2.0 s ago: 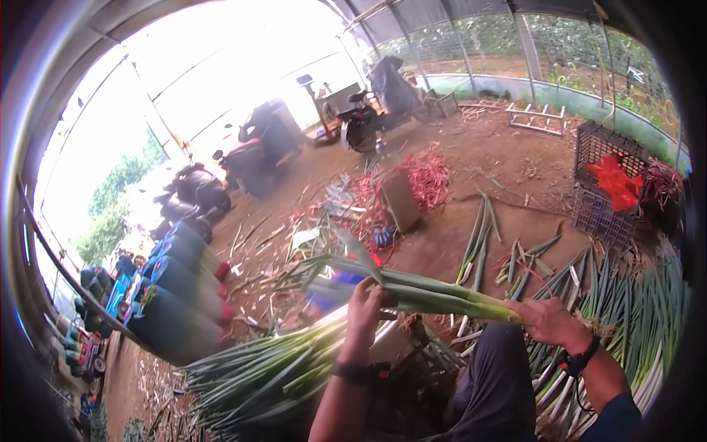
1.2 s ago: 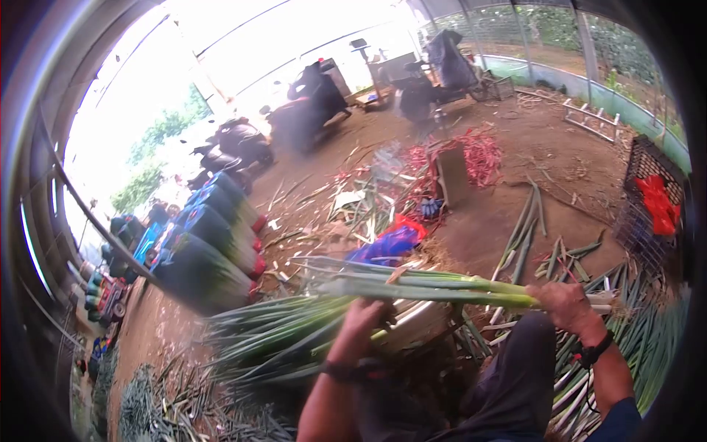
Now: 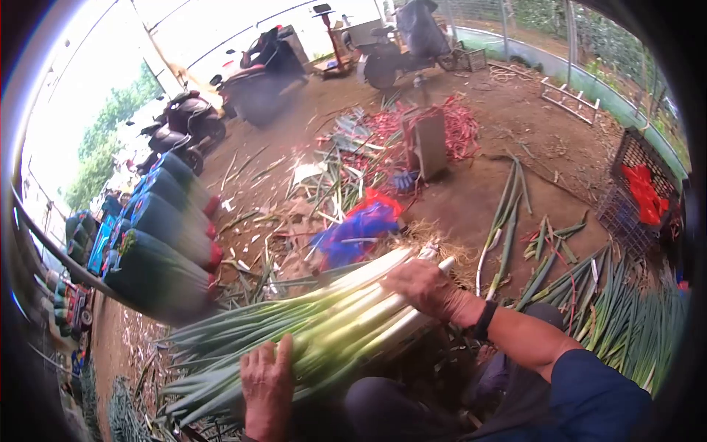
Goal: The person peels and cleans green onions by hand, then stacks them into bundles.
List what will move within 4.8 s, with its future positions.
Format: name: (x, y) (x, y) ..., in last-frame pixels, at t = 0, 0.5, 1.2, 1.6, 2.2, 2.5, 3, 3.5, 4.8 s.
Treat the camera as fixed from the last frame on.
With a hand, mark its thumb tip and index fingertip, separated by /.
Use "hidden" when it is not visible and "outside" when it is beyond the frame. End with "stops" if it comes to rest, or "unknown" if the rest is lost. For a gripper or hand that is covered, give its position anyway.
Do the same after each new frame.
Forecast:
small bunch of green onions: (337, 326) (285, 268) (316, 279) (330, 279) (322, 286) (322, 287) (295, 299) (305, 292) (315, 300)
left hand: (286, 366)/(287, 337) (243, 296)/(251, 271) (306, 294)/(293, 285) (308, 297)/(295, 292) (308, 301)/(295, 293) (310, 298)/(297, 292) (281, 307)/(268, 313) (286, 302)/(274, 298) (358, 346)/(341, 320)
right hand: (397, 290)/(384, 285) (354, 239)/(339, 232) (384, 263)/(371, 253) (372, 277)/(370, 256) (372, 276)/(368, 260) (371, 274)/(368, 258) (365, 278)/(364, 266) (365, 279)/(363, 266) (406, 302)/(396, 282)

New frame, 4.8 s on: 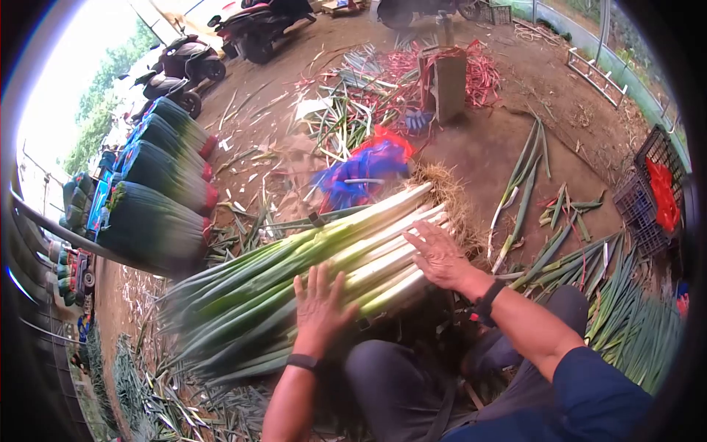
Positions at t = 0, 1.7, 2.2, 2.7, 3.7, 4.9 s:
green onion: hidden (627, 311) hidden hidden (337, 403) (356, 311)
left hand: (358, 306)/(340, 274) (348, 278)/(325, 243) unknown
right hand: (415, 258)/(406, 234) (595, 300)/(591, 294) unknown

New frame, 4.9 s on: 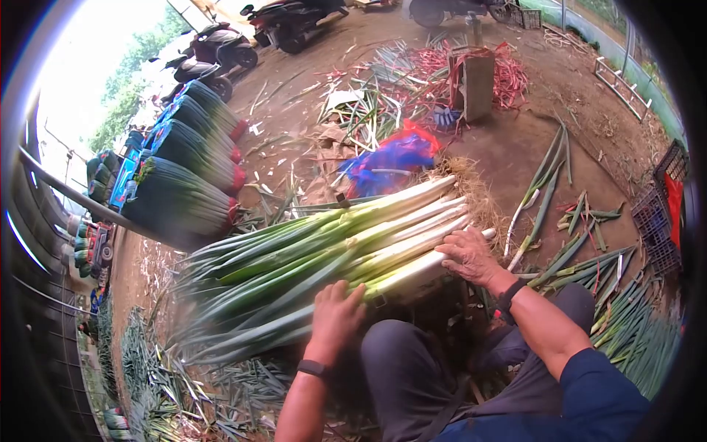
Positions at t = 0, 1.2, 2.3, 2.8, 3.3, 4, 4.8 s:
green onion: hidden hidden (611, 356) hidden hidden (605, 230) (555, 193)
right hand: (446, 266)/(439, 249) (457, 252)/(457, 233) (607, 342)/(604, 341) unknown

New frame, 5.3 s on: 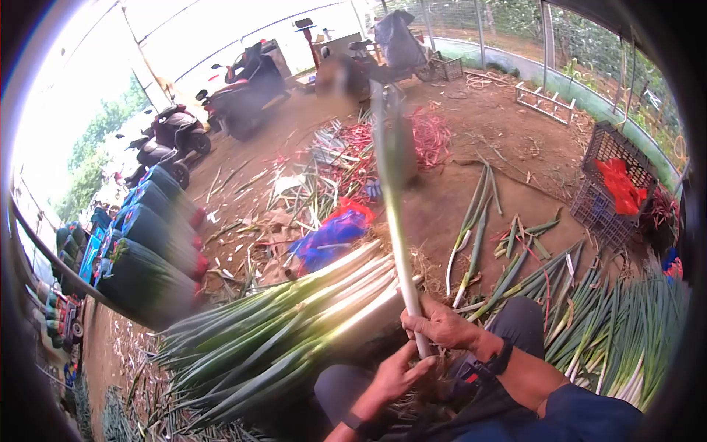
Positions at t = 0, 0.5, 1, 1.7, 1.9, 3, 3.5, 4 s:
green onion: (393, 215) (281, 349) (301, 344) (317, 333) (317, 333) hidden hidden hidden
green onion: (583, 304) (583, 304) (583, 304) (583, 304) (583, 304) (583, 304) (583, 279) (580, 248)
left hand: (424, 358)/(419, 340) (234, 354)/(238, 338) (267, 352)/(283, 350) (313, 349)/(310, 335) (313, 350)/(309, 335) unknown
right hand: (405, 319)/(399, 296) (356, 324)/(344, 314) (379, 298)/(371, 292) (384, 301)/(375, 295) (386, 286)/(379, 280) unknown

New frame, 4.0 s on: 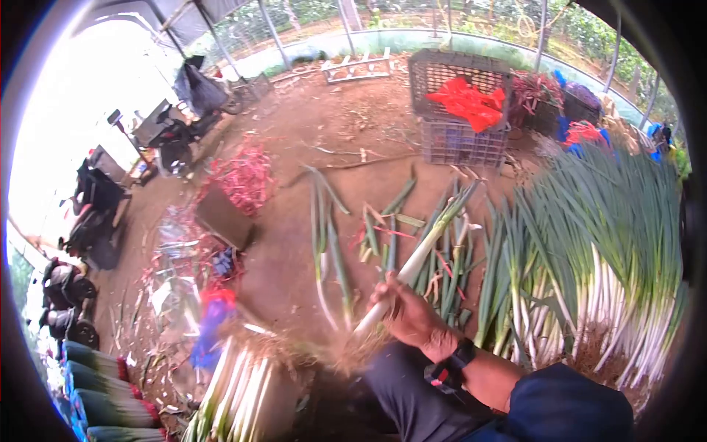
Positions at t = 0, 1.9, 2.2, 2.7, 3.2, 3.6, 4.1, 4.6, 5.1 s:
green onion: (426, 246) hidden (301, 345) (253, 298) outside outside (235, 436) stops

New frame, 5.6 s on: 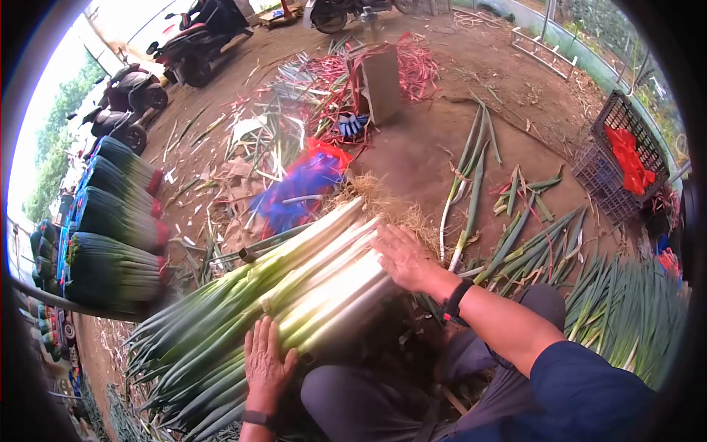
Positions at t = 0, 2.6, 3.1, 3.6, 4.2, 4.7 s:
green onion: hidden hidden (621, 207) (246, 275) (280, 315) (285, 308)

